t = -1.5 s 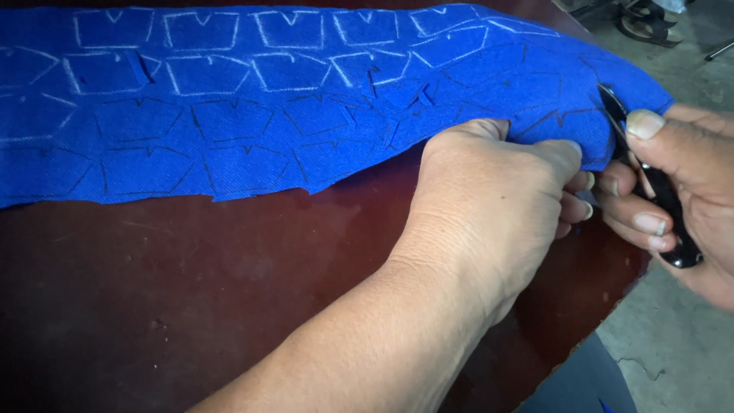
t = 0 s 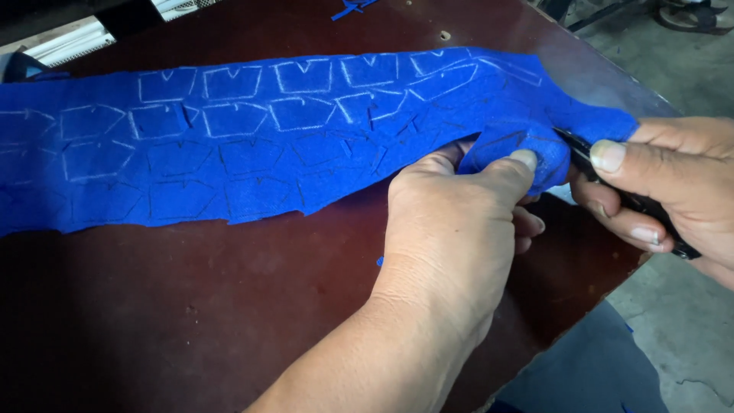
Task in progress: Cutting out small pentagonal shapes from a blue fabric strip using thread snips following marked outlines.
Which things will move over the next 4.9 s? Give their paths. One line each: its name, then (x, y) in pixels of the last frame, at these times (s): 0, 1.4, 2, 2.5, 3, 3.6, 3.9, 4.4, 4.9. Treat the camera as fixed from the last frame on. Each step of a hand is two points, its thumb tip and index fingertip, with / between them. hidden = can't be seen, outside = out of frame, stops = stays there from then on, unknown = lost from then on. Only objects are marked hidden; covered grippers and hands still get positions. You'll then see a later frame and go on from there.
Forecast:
blue fabric strip with marked outlines: (310, 132) (306, 127) (308, 127) (309, 129) (299, 134) stops
black thread snips: (625, 189) (624, 169) (624, 171) (624, 172) (719, 104) (656, 140) (633, 141) (617, 145) (609, 148)
left hand: (540, 144)/(525, 145) (529, 155)/(516, 165) (530, 163)/(516, 176) (535, 159)/(519, 175) (524, 161)/(524, 166) (513, 144)/(524, 149) (519, 150)/(521, 159) (529, 153)/(529, 160) (529, 157)/(529, 168)
right hand: (590, 144)/(609, 217) (590, 142)/(624, 204) (585, 138)/(603, 201) (584, 142)/(610, 208) (657, 158)/(709, 189) (654, 106)/(593, 136) (620, 111)/(603, 164) (589, 113)/(585, 183) (580, 122)/(557, 167)

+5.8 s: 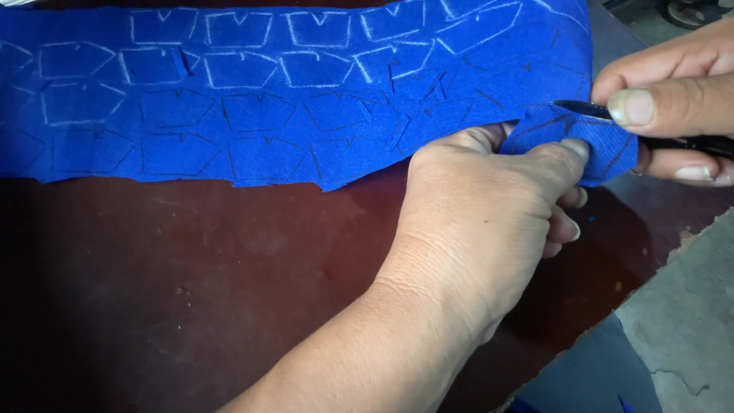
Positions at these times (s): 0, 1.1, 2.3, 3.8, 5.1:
black thread snips: (645, 130) (637, 121) (621, 110) (609, 101) (556, 91)
small blue fabric piece: (573, 138) (583, 140) (590, 144) (569, 146) (569, 149)
left hand: (580, 142)/(563, 146) (570, 134)/(575, 166) (567, 147)/(567, 168) (552, 121)/(544, 164) (543, 133)/(556, 154)
right hand: (605, 107)/(594, 168) (623, 105)/(596, 157) (613, 100)/(608, 153) (609, 90)/(627, 141) (556, 82)/(509, 112)

